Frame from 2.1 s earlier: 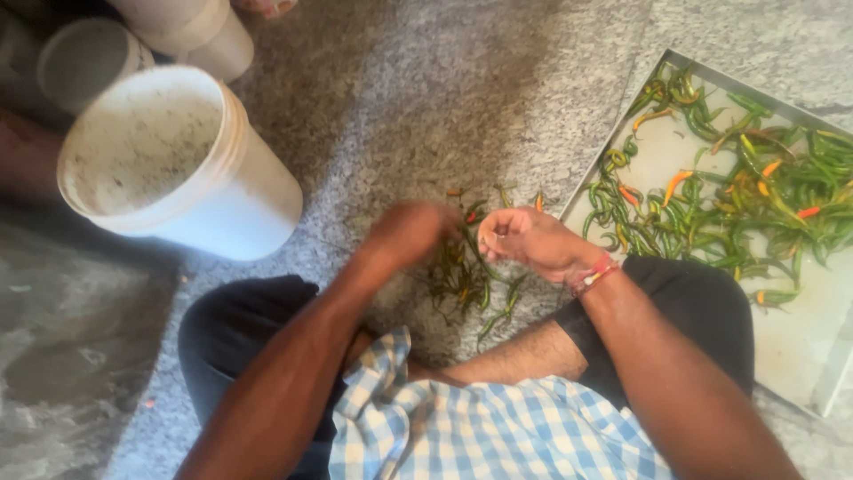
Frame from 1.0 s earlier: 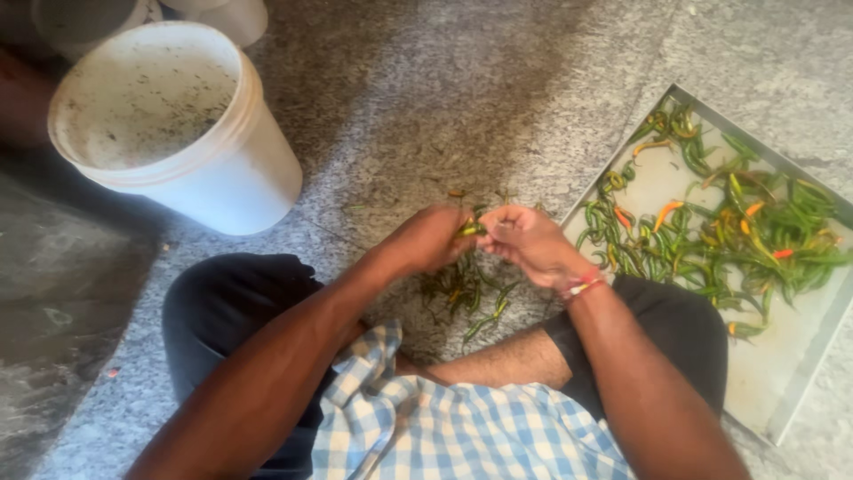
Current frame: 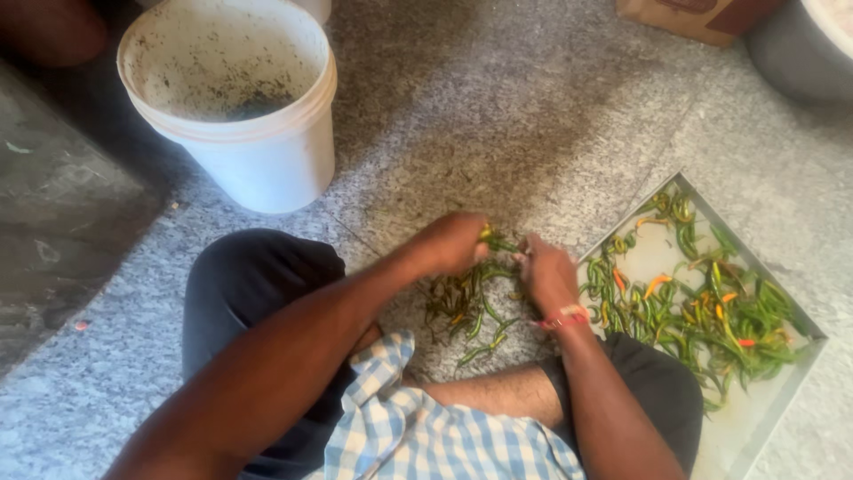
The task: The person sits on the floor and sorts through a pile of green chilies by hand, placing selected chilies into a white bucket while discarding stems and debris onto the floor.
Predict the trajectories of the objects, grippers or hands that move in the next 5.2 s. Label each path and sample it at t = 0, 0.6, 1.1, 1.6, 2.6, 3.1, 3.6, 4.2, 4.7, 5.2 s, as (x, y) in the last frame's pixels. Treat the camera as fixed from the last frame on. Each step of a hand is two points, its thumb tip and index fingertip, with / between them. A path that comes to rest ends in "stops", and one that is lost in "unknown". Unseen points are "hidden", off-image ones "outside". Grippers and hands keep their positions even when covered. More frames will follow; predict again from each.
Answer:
bunch of green chilies: (494, 240) (493, 232) (496, 255) (475, 227) (501, 253) (318, 40) hidden hidden hidden hidden
left hand: (485, 251)/(477, 247) (492, 250)/(486, 241) (484, 265)/(484, 256) (478, 255)/(477, 256) (487, 262)/(498, 251) (330, 55)/(326, 33) (444, 125)/(443, 96) (451, 282)/(448, 264) (463, 278)/(456, 273) (460, 281)/(452, 273)
right hand: (516, 255)/(523, 250) (516, 275)/(513, 267) (510, 264)/(515, 263) (500, 238)/(504, 238) (516, 265)/(515, 265) (500, 286)/(505, 282) (513, 322)/(528, 292) (504, 298)/(505, 283) (498, 276)/(498, 278) (491, 279)/(497, 283)

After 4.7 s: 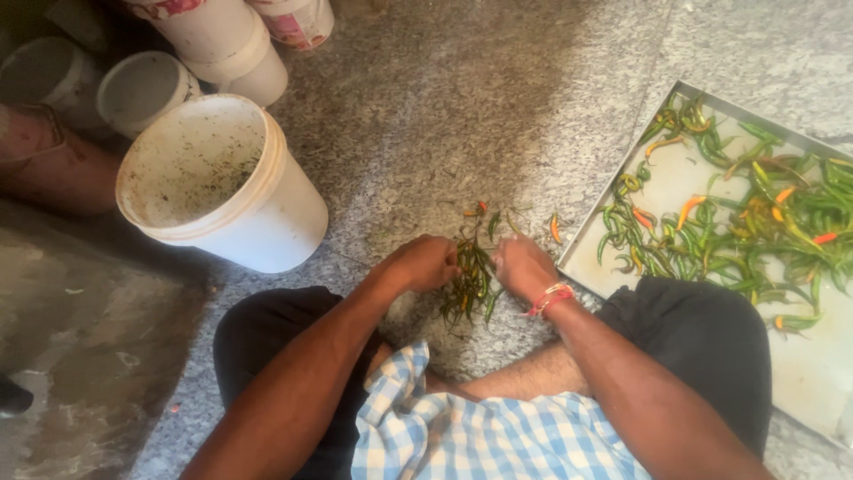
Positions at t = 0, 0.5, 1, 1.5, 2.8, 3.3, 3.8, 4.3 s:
left hand: (457, 272)/(450, 269) (456, 275)/(447, 270) (451, 276)/(445, 271) (466, 251)/(460, 262) (465, 246)/(463, 229) (477, 275)/(464, 264) (475, 281)/(464, 267) (474, 266)/(460, 277)
right hand: (496, 257)/(499, 259) (492, 263)/(501, 264) (488, 269)/(501, 268) (468, 265)/(466, 258) (520, 225)/(523, 221) (478, 249)/(484, 237) (476, 257)/(478, 245) (505, 239)/(496, 238)

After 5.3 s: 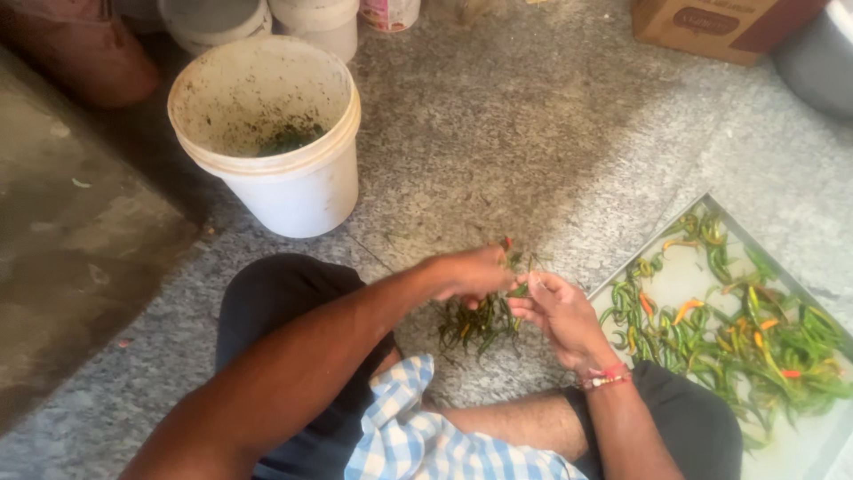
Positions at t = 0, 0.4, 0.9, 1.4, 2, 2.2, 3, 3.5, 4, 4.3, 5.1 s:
bunch of green chilies: (516, 288) (506, 291) (486, 236) (483, 262) (499, 292) (498, 296) (512, 290) hidden hidden hidden (486, 247)
left hand: (514, 281)/(504, 282) (510, 306)/(500, 301) (485, 215)/(485, 243) (493, 249)/(496, 258) (498, 300)/(493, 295) (497, 308)/(492, 302) (512, 306)/(501, 315) (508, 287)/(502, 293) (530, 296)/(535, 293) (497, 301)/(493, 303) (511, 234)/(498, 250)
right hand: (530, 283)/(518, 281) (520, 288)/(518, 284) (496, 335)/(492, 320) (505, 314)/(502, 307) (521, 296)/(513, 288) (514, 294)/(510, 295) (526, 293)/(524, 291) (521, 318)/(515, 300) (412, 258)/(404, 253) (515, 295)/(508, 282) (489, 325)/(483, 306)

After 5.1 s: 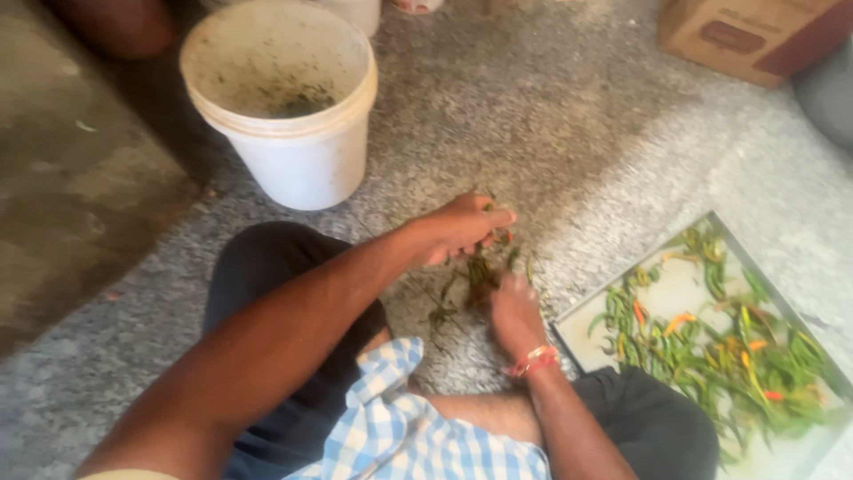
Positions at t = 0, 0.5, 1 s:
left hand: (516, 216)/(500, 232) (516, 226)/(509, 226) (513, 195)/(520, 232)
right hand: (483, 310)/(478, 290) (523, 294)/(534, 275) (691, 315)/(702, 315)

